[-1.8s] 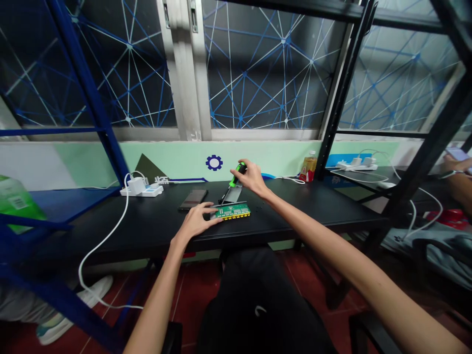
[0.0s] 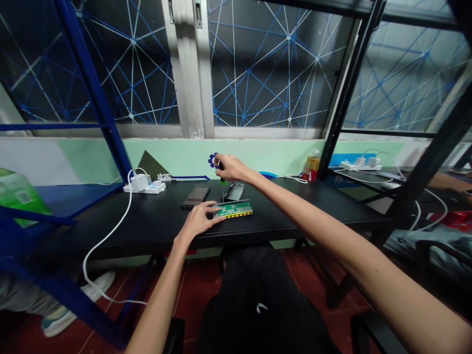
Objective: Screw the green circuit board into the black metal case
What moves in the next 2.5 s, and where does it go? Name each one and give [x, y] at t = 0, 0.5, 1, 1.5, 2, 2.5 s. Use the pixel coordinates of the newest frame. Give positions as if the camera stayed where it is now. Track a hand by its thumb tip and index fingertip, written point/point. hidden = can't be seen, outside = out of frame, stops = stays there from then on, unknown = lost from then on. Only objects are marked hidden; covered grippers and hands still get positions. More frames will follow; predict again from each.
left hand: [223, 216]/[221, 210] [224, 216]/[221, 210] [224, 216]/[221, 210] [219, 207]/[220, 203] [222, 197]/[224, 192] [223, 199]/[224, 197]

